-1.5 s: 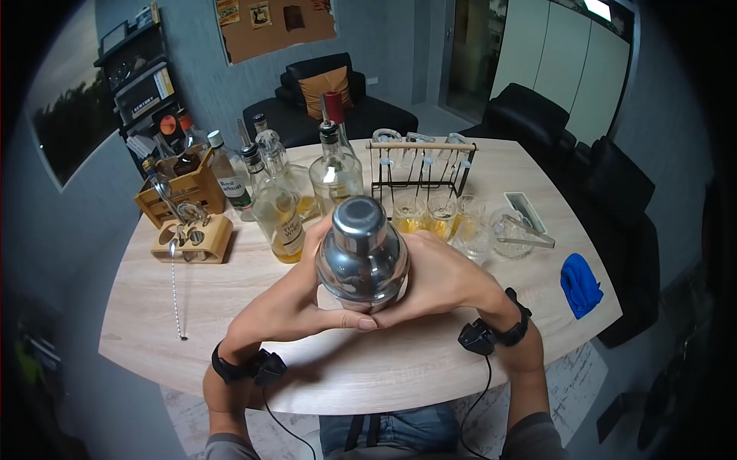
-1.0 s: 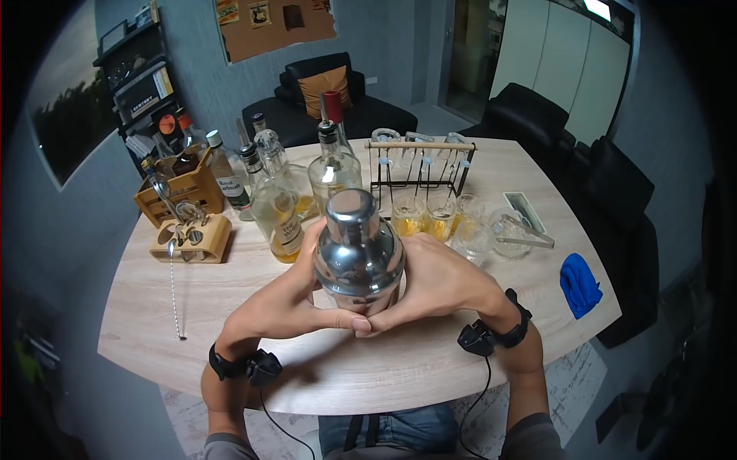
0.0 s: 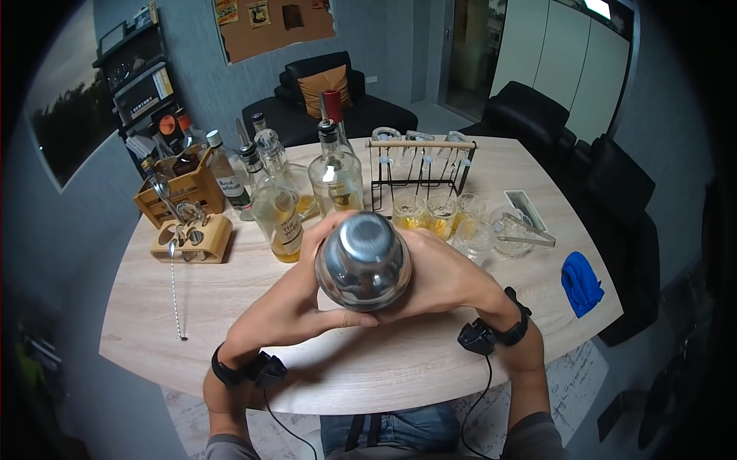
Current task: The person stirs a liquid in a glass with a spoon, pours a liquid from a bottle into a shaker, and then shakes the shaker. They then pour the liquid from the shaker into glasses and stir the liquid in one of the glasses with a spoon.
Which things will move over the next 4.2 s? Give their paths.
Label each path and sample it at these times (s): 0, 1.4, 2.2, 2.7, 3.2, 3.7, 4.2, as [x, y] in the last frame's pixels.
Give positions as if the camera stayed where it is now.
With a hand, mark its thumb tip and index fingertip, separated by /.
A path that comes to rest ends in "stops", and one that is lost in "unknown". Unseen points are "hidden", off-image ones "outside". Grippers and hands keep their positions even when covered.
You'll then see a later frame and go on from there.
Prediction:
steel cocktail shaker body: [364, 293] [364, 296] [363, 301] [364, 299] [362, 300] [362, 297] [361, 278]
domed steel strainer lid: [363, 267] [366, 270] [366, 273] [362, 266] [359, 259] [361, 260] [359, 240]
small steel shaker cap: [366, 239] [377, 249] [381, 258] [365, 231] [355, 217] [357, 220] [354, 200]
left hand: [373, 334]/[347, 214] [374, 334]/[345, 211] [371, 334]/[351, 214] [368, 335]/[349, 215] [370, 333]/[350, 216] [371, 333]/[344, 214] [380, 309]/[353, 208]
right hand: [372, 322]/[354, 226] [375, 321]/[355, 234] [371, 320]/[354, 233] [375, 323]/[355, 237] [378, 328]/[353, 241] [373, 325]/[355, 236] [369, 308]/[362, 247]

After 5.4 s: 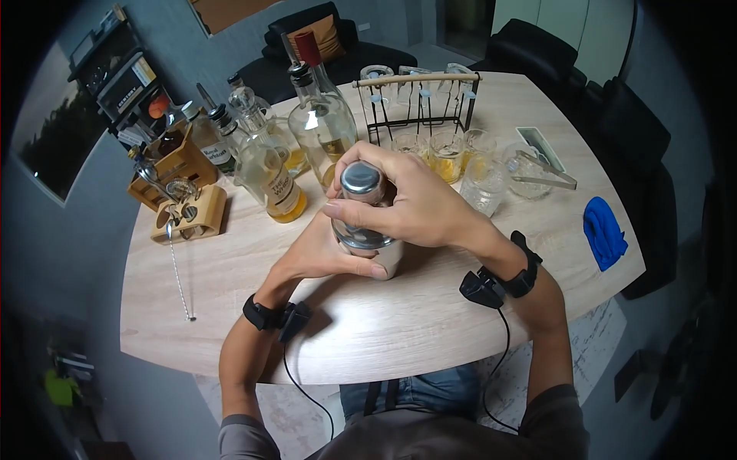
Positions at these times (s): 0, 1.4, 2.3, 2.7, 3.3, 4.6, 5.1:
steel cocktail shaker body: [373, 255] [370, 256] [379, 258] [373, 263] [340, 242] [410, 156] [401, 150]
domed steel strainer lid: [363, 219] [363, 224] [375, 217] [374, 226] [296, 202] [453, 160] [455, 162]
small steel shaker cap: [362, 181] [363, 190] [405, 144] [382, 184] [369, 207] [361, 231] [359, 230]
left hand: [383, 272]/[377, 199] [389, 275]/[381, 199] [389, 273]/[390, 200] [380, 288]/[383, 198] [333, 284]/[330, 207] [436, 197]/[426, 146] [430, 193]/[425, 140]
right hand: [333, 214]/[341, 187] [325, 215]/[340, 201] [378, 140]/[364, 148] [379, 137]/[371, 149] [351, 213]/[351, 215] [356, 248]/[362, 244] [356, 247]/[361, 243]

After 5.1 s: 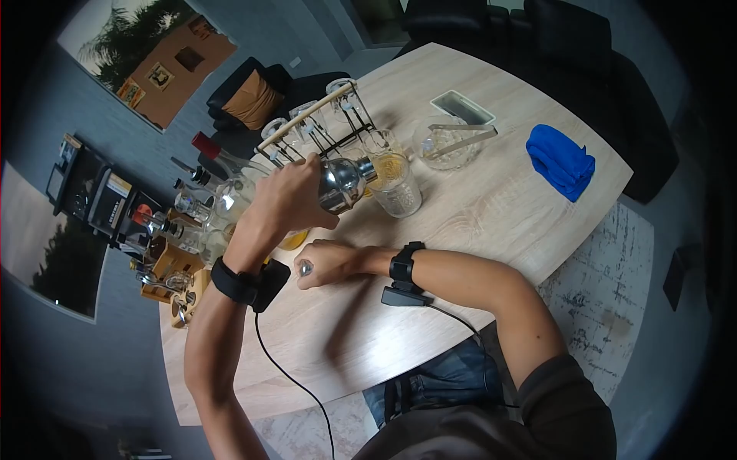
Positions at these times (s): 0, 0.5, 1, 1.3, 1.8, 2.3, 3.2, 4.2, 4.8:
steel cocktail shaker body: [290, 198] [289, 196] [286, 196] [286, 195] [283, 193] [281, 193] [278, 190] [277, 184] [277, 176]
domed steel strainer lid: [343, 182] [346, 180] [348, 180] [350, 180] [352, 179] [352, 179] [355, 178] [357, 176] [359, 173]
left hand: [329, 220]/[310, 177] [329, 215]/[312, 173] [327, 216]/[311, 174] [326, 216]/[312, 173] [324, 214]/[313, 170] [323, 215]/[314, 164] [319, 213]/[315, 161] [316, 209]/[320, 155] [317, 188]/[328, 146]

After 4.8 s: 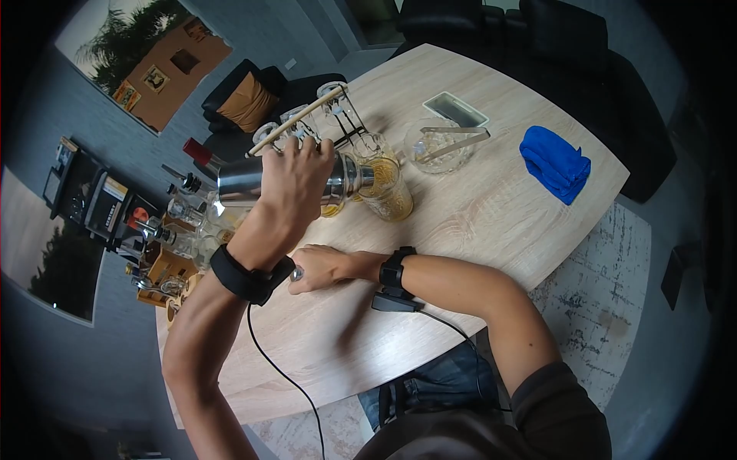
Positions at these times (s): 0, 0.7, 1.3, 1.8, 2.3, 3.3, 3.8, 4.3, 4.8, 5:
steel cocktail shaker body: [267, 182] [271, 159] [279, 135] [284, 126] [286, 124] [285, 125] [251, 164] [252, 240] [235, 286] [237, 282]
domed steel strainer lid: [349, 178] [353, 174] [356, 171] [355, 171] [357, 171] [356, 172] [339, 147] [256, 199] [210, 241] [215, 242]
small steel shaker cap: [297, 274] [296, 273] [295, 273] [295, 273] [295, 273] [295, 273] [296, 272] [296, 269] [302, 257] [296, 255]
left hand: [307, 194]/[317, 152] [315, 171]/[333, 137] [327, 163]/[349, 132] [329, 159]/[351, 136] [326, 160]/[355, 137] [324, 161]/[356, 136] [299, 167]/[307, 124] [287, 241]/[249, 190] [239, 279]/[226, 235] [242, 284]/[232, 236]
right hand: [296, 290]/[303, 282] [292, 288]/[296, 277] [293, 290]/[299, 279] [294, 290]/[299, 281] [294, 291]/[298, 280] [294, 290]/[299, 281] [295, 290]/[301, 281] [294, 287]/[300, 282] [287, 275]/[290, 271] [283, 265]/[288, 266]

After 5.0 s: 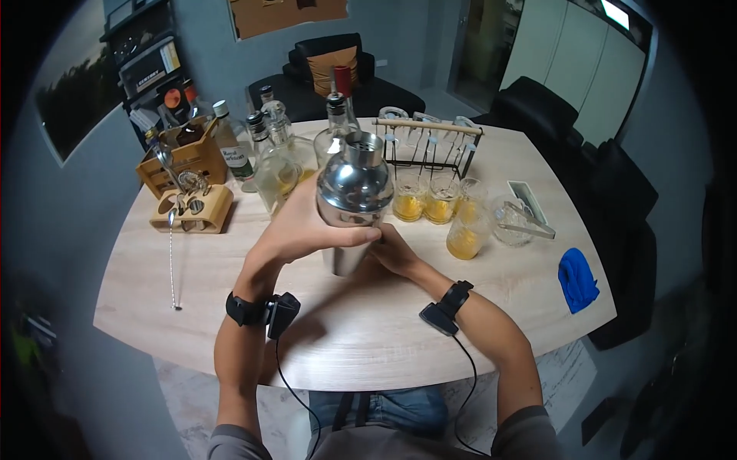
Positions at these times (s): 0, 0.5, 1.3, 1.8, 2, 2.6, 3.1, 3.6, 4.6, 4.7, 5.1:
steel cocktail shaker body: [350, 230] [349, 251] [366, 259] [368, 263] [370, 272] [372, 267] [376, 263] [379, 263] [382, 274] [382, 275] [384, 286]
domed steel strainer lid: [356, 177] [361, 204] [377, 222] [379, 228] [383, 240] [382, 227] [383, 217] [387, 218] [395, 235] [395, 235] [394, 256]
small steel shaker cap: [372, 236] [375, 223] [384, 192] [379, 201] [378, 207] [395, 198] [395, 189] [397, 191] [397, 205] [398, 206] [394, 230]
left hand: [376, 237]/[364, 183] [365, 260]/[372, 204] [380, 270]/[391, 226] [375, 281]/[391, 228] [375, 288]/[392, 236] [386, 280]/[400, 225] [391, 267]/[400, 223] [391, 273]/[401, 231] [391, 290]/[409, 238] [391, 288]/[408, 238] [381, 302]/[399, 251]
right hand: [352, 237]/[352, 240] [388, 189]/[382, 199] [360, 194]/[361, 197] [364, 213]/[343, 192] [356, 207]/[343, 204] [351, 206]/[357, 159] [361, 239]/[366, 160] [378, 261]/[371, 159] [380, 186]/[352, 194] [383, 187]/[356, 204] [376, 212]/[373, 243]

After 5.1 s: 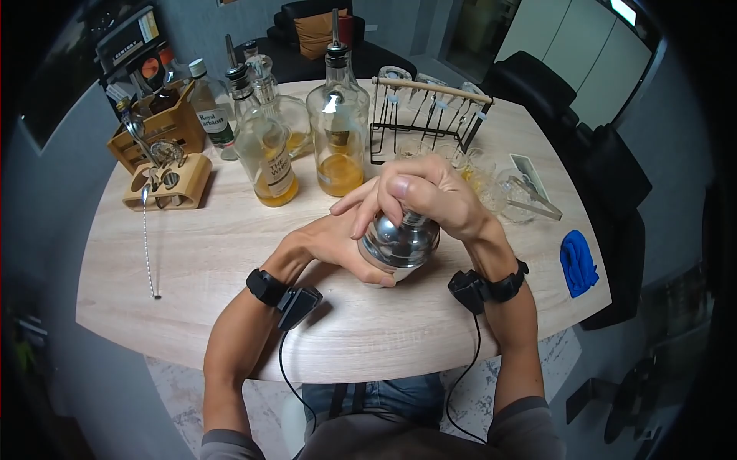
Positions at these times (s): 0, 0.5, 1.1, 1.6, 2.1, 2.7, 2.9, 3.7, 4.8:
steel cocktail shaker body: [389, 269] [385, 263] [389, 239] [397, 230] [389, 245] [403, 221] [404, 219] [395, 222] [382, 274]
domed steel strainer lid: [401, 235] [396, 222] [400, 171] [419, 166] [403, 185] [433, 161] [431, 160] [426, 175] [406, 179]
small steel shaker cap: [416, 208] [417, 184] [416, 134] [440, 126] [417, 140] [457, 126] [458, 123] [460, 143] [418, 142]
left hand: [388, 289]/[405, 227] [396, 284]/[408, 226] [419, 244]/[403, 171] [431, 250]/[399, 158] [404, 271]/[413, 210] [434, 246]/[410, 163] [438, 245]/[407, 163] [415, 253]/[402, 164] [357, 322]/[420, 229]
right hand: [395, 186]/[387, 224] [385, 158]/[381, 193] [374, 201]/[418, 91] [398, 194]/[442, 78] [394, 222]/[405, 105] [401, 184]/[444, 72] [390, 183]/[458, 63] [399, 203]/[410, 113] [404, 161]/[378, 138]

